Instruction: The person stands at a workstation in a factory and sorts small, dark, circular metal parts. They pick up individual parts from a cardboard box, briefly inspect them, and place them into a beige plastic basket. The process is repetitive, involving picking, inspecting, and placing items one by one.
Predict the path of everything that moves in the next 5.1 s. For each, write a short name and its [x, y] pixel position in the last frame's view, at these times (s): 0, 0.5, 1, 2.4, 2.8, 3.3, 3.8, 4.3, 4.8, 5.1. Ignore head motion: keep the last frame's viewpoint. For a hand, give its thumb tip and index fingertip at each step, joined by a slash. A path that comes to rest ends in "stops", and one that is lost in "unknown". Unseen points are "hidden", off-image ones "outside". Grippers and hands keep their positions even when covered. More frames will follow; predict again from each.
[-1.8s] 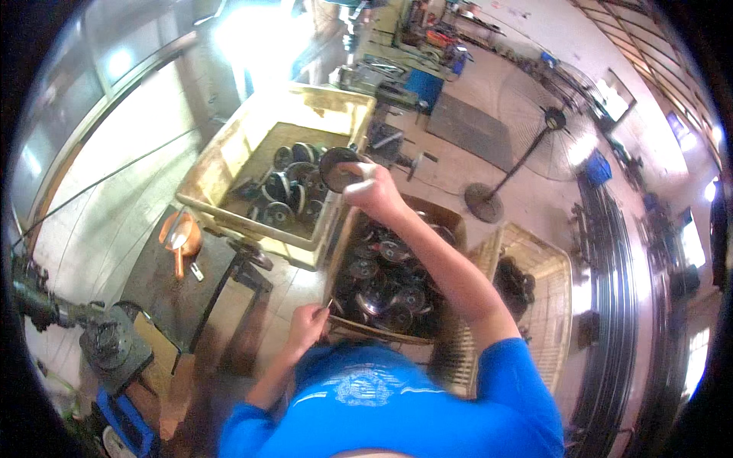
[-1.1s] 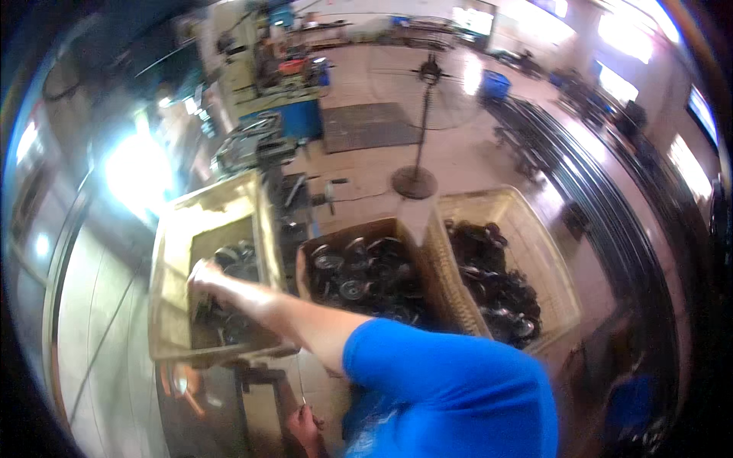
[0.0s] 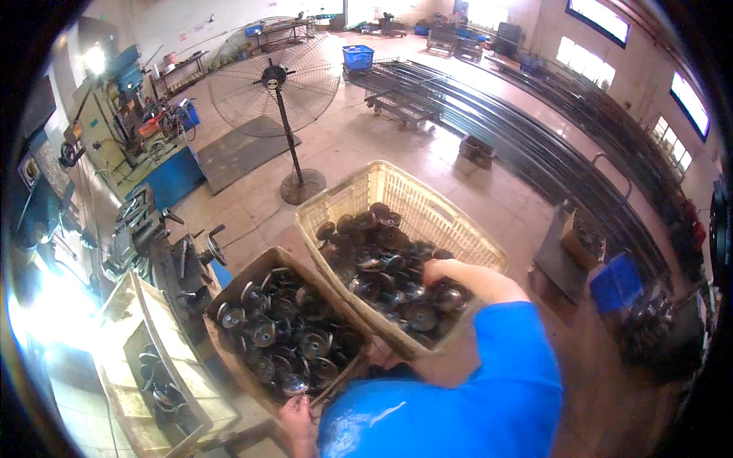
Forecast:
thin metal pin gauge: [301, 397] [303, 398] [298, 391] [276, 348] [280, 361] [288, 365] [282, 364] [267, 407] [257, 440] [266, 427]
dark metal disc part: hidden hidden [429, 284] [285, 348] [294, 367] [294, 364] [288, 359] [163, 357] [152, 369] [159, 383]
left hand: [303, 397]/[307, 397] [305, 402]/[307, 402] [301, 391]/[305, 392] [277, 356]/[275, 352] [277, 370]/[275, 368] [288, 370]/[290, 371] [283, 366]/[285, 369] [276, 422]/[282, 424] [263, 446]/[265, 443] [269, 427]/[277, 425]
right hand: [433, 287]/[431, 283] [437, 291]/[438, 286] [437, 294]/[435, 287] [316, 350]/[291, 344] [317, 372]/[302, 375] [321, 376]/[305, 375] [311, 382]/[288, 365] [175, 376]/[161, 362] [156, 387]/[156, 380] [231, 332]/[208, 323]

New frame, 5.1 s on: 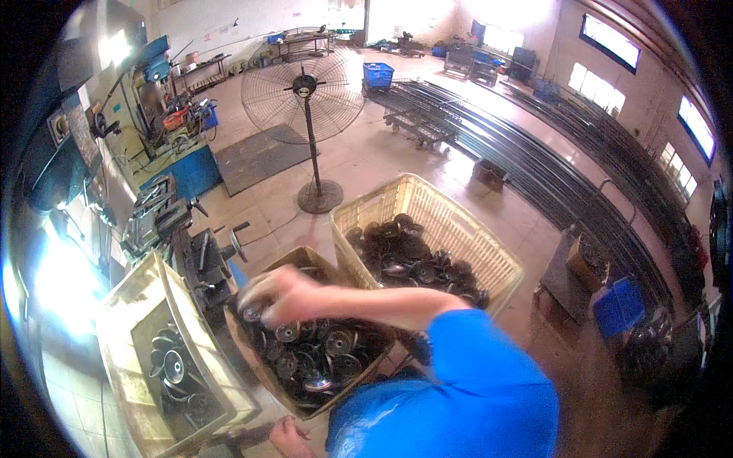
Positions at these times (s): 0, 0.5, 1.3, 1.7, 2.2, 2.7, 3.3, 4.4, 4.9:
thin metal pin gauge: [284, 419] [310, 395] [321, 384] [325, 390] [326, 383] [325, 367] [322, 363] [318, 350] [321, 350]
dark metal disc part: hidden hidden hidden [460, 272] [482, 274] [423, 258] [333, 357] [329, 343] [330, 351]
left hand: [289, 419]/[295, 418] [308, 399]/[313, 403] [323, 385]/[327, 388] [326, 390]/[329, 388] [327, 386]/[331, 386] [327, 368]/[330, 373] [323, 368]/[324, 368] [320, 353]/[324, 349] [324, 355]/[324, 355]
right hand: [274, 314]/[250, 302] [449, 280]/[453, 278] [460, 278]/[464, 273] [457, 280]/[457, 279] [475, 272]/[476, 271] [446, 260]/[422, 266] [360, 367]/[330, 356] [354, 369]/[326, 349] [357, 370]/[340, 366]

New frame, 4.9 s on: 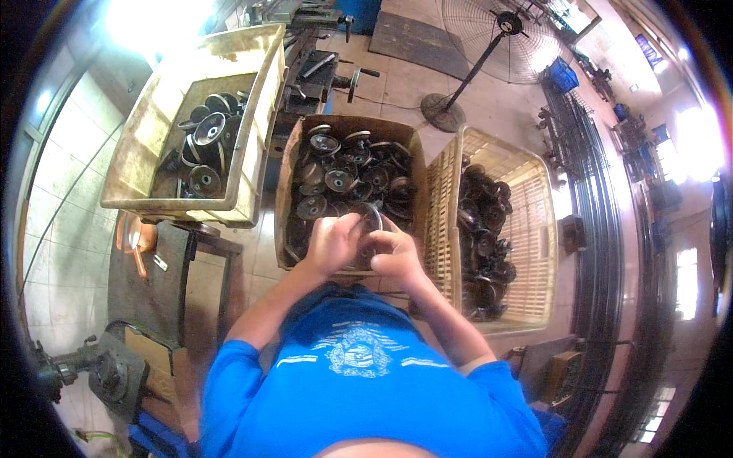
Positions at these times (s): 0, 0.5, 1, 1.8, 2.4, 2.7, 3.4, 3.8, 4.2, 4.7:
thin metal pin gauge: [361, 219] [337, 226] [317, 232] [274, 243] [290, 244] [296, 241] [363, 206] [350, 223] [338, 226] [336, 232]
dark metal disc part: [368, 227] [366, 226] [378, 190] [375, 180] stops
dark metal disc part: hidden hidden hidden hidden hidden [475, 217] [448, 195] [359, 224] [354, 232] [349, 208]
left hand: [359, 226]/[359, 225] [359, 222]/[358, 223] [316, 239]/[314, 237] [274, 244]/[275, 244] [289, 247]/[288, 248] [294, 246]/[293, 248] [356, 217]/[353, 213] [347, 231]/[345, 230] [342, 229]/[347, 231] [333, 236]/[333, 236]
right hand: [374, 265]/[362, 248] [360, 266]/[355, 239] [381, 189]/[377, 185] [483, 184]/[478, 173] [475, 216]/[479, 214] [473, 219]/[477, 218] [463, 223]/[441, 199] [372, 262]/[352, 242] [354, 273]/[349, 250] [344, 233]/[346, 202]

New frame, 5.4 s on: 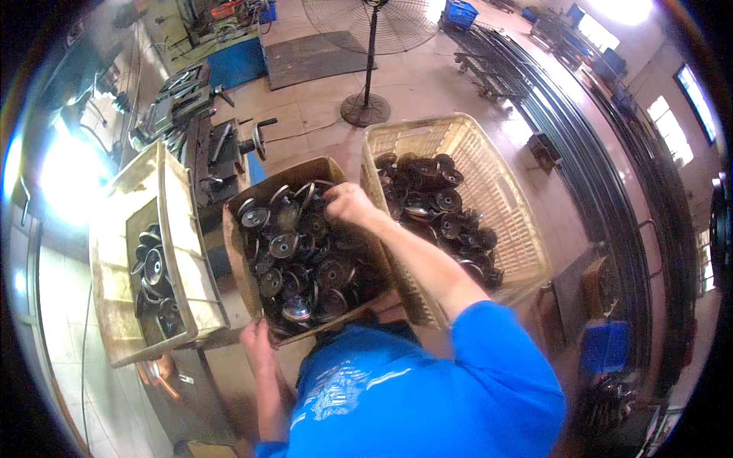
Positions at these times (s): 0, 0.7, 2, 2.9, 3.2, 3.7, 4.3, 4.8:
thin metal pin gauge: [262, 315] [257, 334] [260, 300] [268, 312] [263, 312] [256, 311] [244, 327] [252, 314]
dark metal disc part: hidden [448, 182] [272, 294] [279, 298] [276, 297] [266, 269] hidden hidden
left hand: [263, 317]/[268, 322] [255, 335]/[260, 338] [263, 311]/[266, 308] [271, 310]/[274, 308] [270, 303]/[272, 304] [257, 316]/[263, 317] [245, 325]/[251, 326] [251, 319]/[256, 321]
right hand: [338, 207]/[332, 198] [455, 175]/[451, 175] [299, 307]/[270, 300] [303, 331]/[280, 311] [298, 326]/[276, 300] [274, 288]/[270, 275] [310, 241]/[298, 224] [504, 275]/[509, 270]

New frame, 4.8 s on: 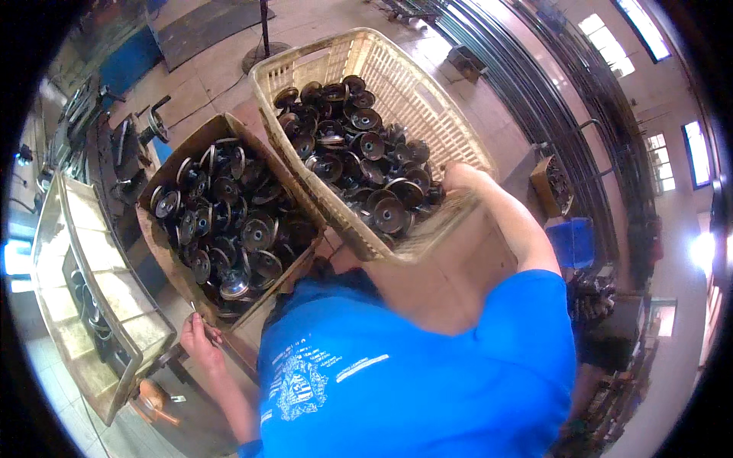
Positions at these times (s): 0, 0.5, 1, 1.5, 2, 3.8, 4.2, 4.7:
thin metal pin gauge: [194, 308] [205, 310] [246, 239] [210, 280] [213, 280] hidden hidden [217, 290]
dark metal disc part: [439, 192] [448, 186] [291, 207] [226, 257] [230, 269] [189, 260] hidden hidden
left hand: [194, 314]/[200, 314] [205, 316]/[209, 315] [246, 250]/[248, 243] [211, 284]/[217, 278] [213, 285]/[218, 282] [211, 352]/[218, 351] [202, 329]/[208, 328] [215, 296]/[219, 298]
right hand: [446, 188]/[450, 181] [461, 189]/[459, 182] [336, 202]/[301, 191] [251, 257]/[226, 250] [258, 279]/[242, 283] [192, 264]/[195, 260] [269, 196]/[252, 187] [415, 203]/[416, 200]

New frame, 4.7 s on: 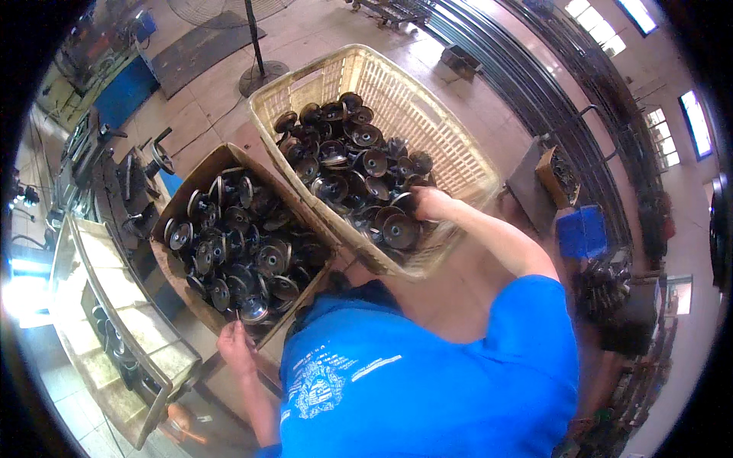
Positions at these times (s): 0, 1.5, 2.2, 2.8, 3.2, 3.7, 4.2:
thin metal pin gauge: [238, 316] [255, 301] [247, 309] [234, 340] [228, 354] [225, 357] [226, 332]
dark metal disc part: [405, 203] [270, 315] [257, 308] [244, 307] [218, 290] hidden hidden
left hand: [237, 322]/[241, 324] [250, 312]/[248, 309] [248, 318]/[249, 316] [244, 317]/[244, 315] [232, 360]/[237, 358] [226, 362]/[231, 361] [228, 340]/[233, 340]
right hand: [421, 212]/[422, 208] [292, 316]/[272, 317] [287, 326]/[262, 314] [271, 324]/[250, 311] [223, 289]/[220, 283] [344, 184]/[332, 179] [413, 204]/[401, 195]

